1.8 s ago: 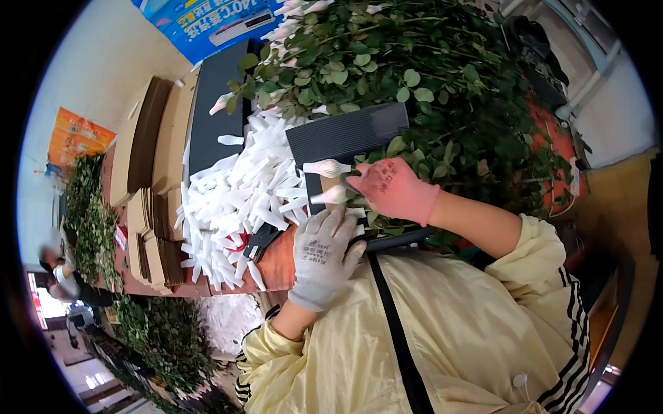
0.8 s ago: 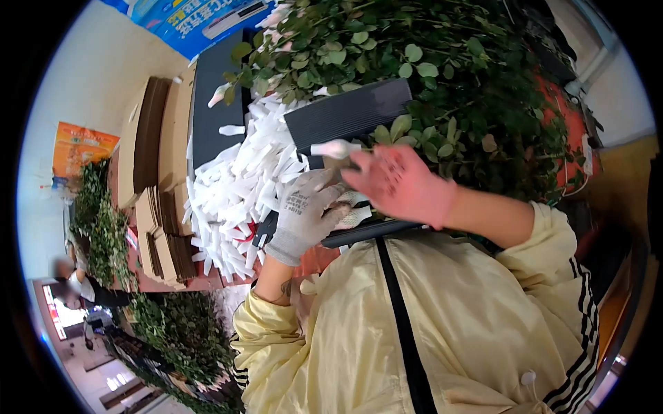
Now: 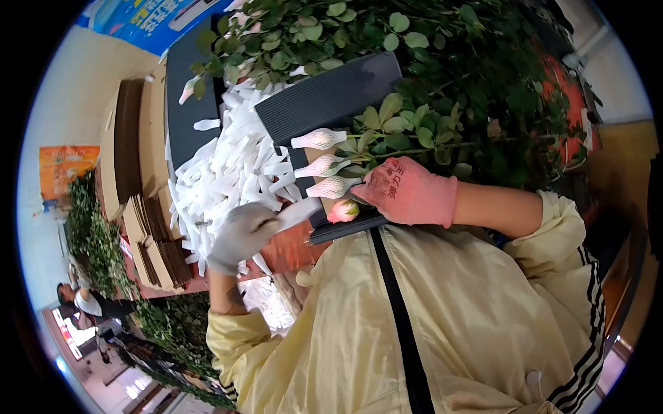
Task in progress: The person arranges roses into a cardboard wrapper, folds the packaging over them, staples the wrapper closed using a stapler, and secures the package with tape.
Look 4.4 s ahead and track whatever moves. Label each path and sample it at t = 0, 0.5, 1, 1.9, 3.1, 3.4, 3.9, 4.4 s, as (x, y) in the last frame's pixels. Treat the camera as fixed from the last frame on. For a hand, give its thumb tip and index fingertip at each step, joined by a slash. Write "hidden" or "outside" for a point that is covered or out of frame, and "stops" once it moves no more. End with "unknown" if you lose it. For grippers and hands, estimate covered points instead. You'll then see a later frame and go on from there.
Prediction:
left hand: (272, 223)/(271, 221) (317, 211)/(313, 214) (345, 244)/(349, 223) (305, 212)/(302, 206) (310, 192)/(303, 182) (301, 200)/(300, 195) (336, 219)/(329, 195) (338, 209)/(332, 181)
right hand: (373, 201)/(370, 189) (380, 208)/(367, 196) (367, 191)/(347, 171) (381, 192)/(357, 178) (372, 176)/(348, 157) (363, 171)/(345, 158) (366, 176)/(342, 158) (355, 158)/(346, 128)

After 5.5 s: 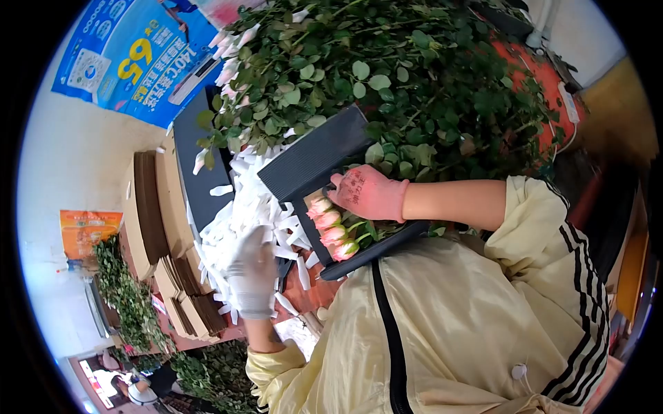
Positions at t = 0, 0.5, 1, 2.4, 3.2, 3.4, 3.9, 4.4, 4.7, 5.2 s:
pink rose: (202, 158) (202, 158) (204, 171) (351, 189) hidden (307, 169) (308, 194) (311, 197) hidden hidden
white mesh bud sleeve: (200, 161) (200, 161) (199, 176) hidden hidden hidden hidden hidden hidden hidden
left hand: (270, 247)/(262, 228) (327, 219)/(323, 207) (327, 219)/(321, 203) (353, 239)/(312, 183) (329, 216)/(315, 189) (330, 218)/(316, 195) (348, 236)/(319, 208) (350, 238)/(322, 209) (344, 224)/(325, 188) (344, 227)/(329, 190)
right hand: (349, 198)/(345, 194) (277, 192)/(251, 172) (210, 152)/(212, 148) (362, 159)/(327, 135) unknown

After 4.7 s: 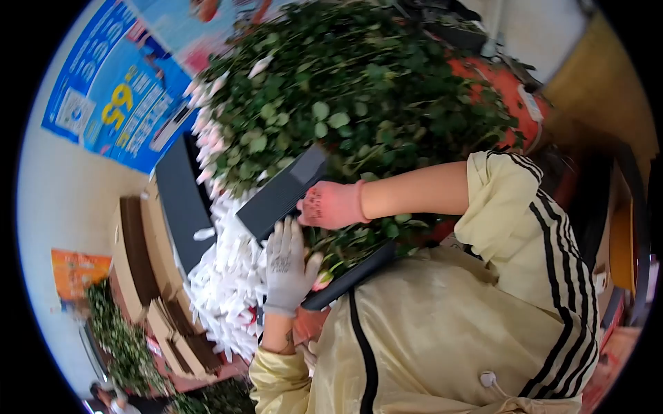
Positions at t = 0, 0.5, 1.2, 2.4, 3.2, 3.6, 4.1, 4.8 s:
pink rose: (323, 279) (323, 279) (323, 279) (323, 279) (317, 282) (316, 281) (313, 285) (310, 286)
left hand: (316, 256)/(295, 225) (317, 258)/(299, 226) (321, 259)/(297, 229) (298, 258)/(294, 238) (302, 271)/(302, 261) (317, 299)/(311, 286) (316, 300)/(313, 290) (321, 296)/(309, 278)
right hand: (314, 218)/(300, 212) (444, 248)/(433, 238) (434, 194)/(414, 188) (386, 272)/(363, 254) (333, 276)/(319, 268) (341, 275)/(327, 268) (333, 265)/(316, 254) (321, 249)/(309, 239)

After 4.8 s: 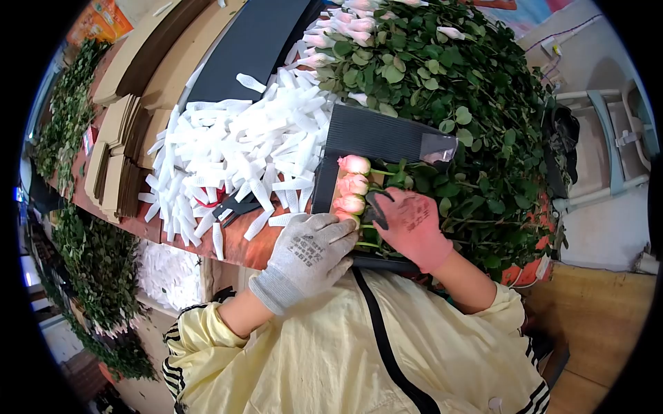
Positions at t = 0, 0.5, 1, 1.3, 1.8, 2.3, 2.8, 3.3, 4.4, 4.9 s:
small brown cardboard piece: hidden hidden hidden hidden hidden hidden (115, 175) (115, 173) (194, 180) (367, 206)
left hand: (347, 263)/(354, 237) (357, 255)/(359, 219) (363, 238)/(362, 196) (357, 231)/(360, 193) (324, 241)/(329, 188) (317, 226)/(317, 179) (130, 183)/(106, 184) (115, 179)/(92, 178) (175, 211)/(201, 178) (344, 239)/(344, 210)
right hand: (378, 219)/(381, 201) (378, 204)/(379, 178) (382, 193)/(380, 169) (387, 181)/(379, 167) (387, 190)/(382, 166) (386, 198)/(379, 176) (422, 241)/(428, 206) (418, 245)/(423, 211) (403, 256)/(387, 218) (392, 208)/(392, 213)

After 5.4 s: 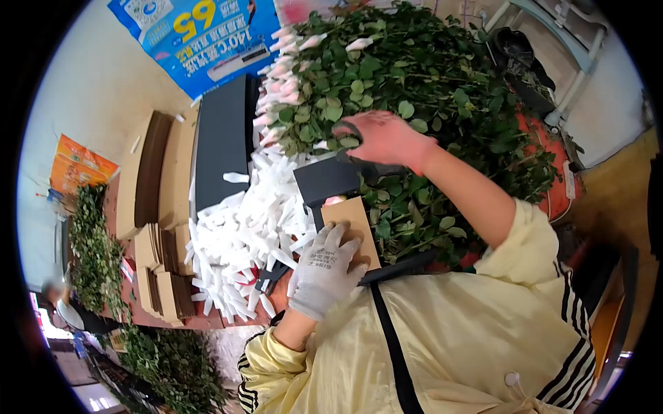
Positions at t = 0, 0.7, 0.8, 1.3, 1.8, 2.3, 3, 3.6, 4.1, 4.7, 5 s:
black corrugated wrapper: (342, 188) (371, 229) (372, 232) (373, 232) (370, 229) (360, 229) (354, 232) (366, 230) stops
black stapler: (270, 277) (270, 277) (270, 277) (270, 277) hidden hidden hidden hidden (296, 302) (269, 291) (267, 285)
small brown cardboard piece: (350, 230) (375, 254) (375, 254) hidden hidden hidden hidden hidden hidden hidden hidden
left hand: (363, 266)/(358, 240) (364, 254)/(361, 214) (367, 254)/(359, 215) (364, 244)/(357, 226) (355, 239)/(345, 236) (345, 240)/(340, 229) (339, 235)/(336, 223) (289, 264)/(272, 234) (314, 318)/(322, 313) (287, 301)/(254, 284) (276, 305)/(264, 287)
right hand: (354, 158)/(350, 138) (404, 304)/(390, 289) (411, 317)/(396, 310) (419, 271)/(394, 250) (477, 257)/(476, 229) (377, 237)/(370, 213) (363, 237)/(361, 216) (339, 241)/(344, 221) (339, 241)/(343, 223) (345, 242)/(343, 217) (344, 231)/(341, 213)

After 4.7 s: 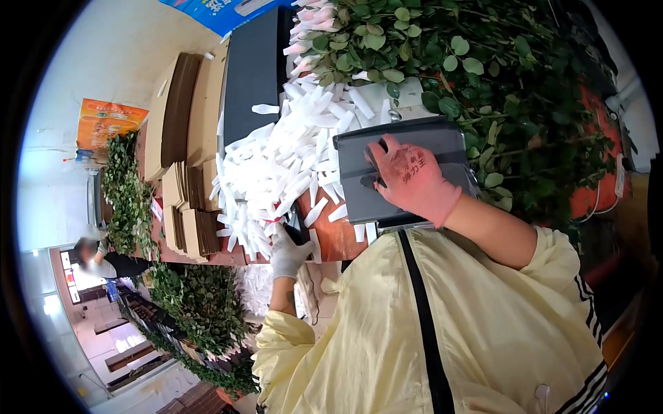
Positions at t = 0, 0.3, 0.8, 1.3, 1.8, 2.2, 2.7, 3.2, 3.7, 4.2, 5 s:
black corrugated wrapper: (404, 171) (404, 171) (405, 171) (406, 171) (409, 166) (409, 166) (387, 176) (387, 172) (391, 172) (398, 171) (395, 176)
black stapler: (293, 230) (290, 225) (326, 211) (337, 197) (292, 225) (276, 227) (247, 182) (270, 159) (239, 223) (258, 242) (253, 255)
left hand: (310, 243)/(278, 222) (294, 248)/(285, 227) (317, 243)/(316, 210) (335, 221)/(328, 204) (292, 257)/(305, 233) (251, 234)/(271, 193) (282, 166)/(263, 147) (301, 144)/(289, 136) (279, 218)/(263, 187) (297, 243)/(281, 206) (306, 258)/(263, 232)
right hand: (377, 186)/(378, 157) (377, 173)/(376, 152) (374, 171)/(372, 156) (375, 174)/(373, 155) (353, 210)/(341, 176) (341, 236)/(331, 179) (407, 173)/(395, 157) (407, 171)/(398, 159) (413, 169)/(398, 152) (412, 167)/(398, 153) (394, 195)/(390, 156)

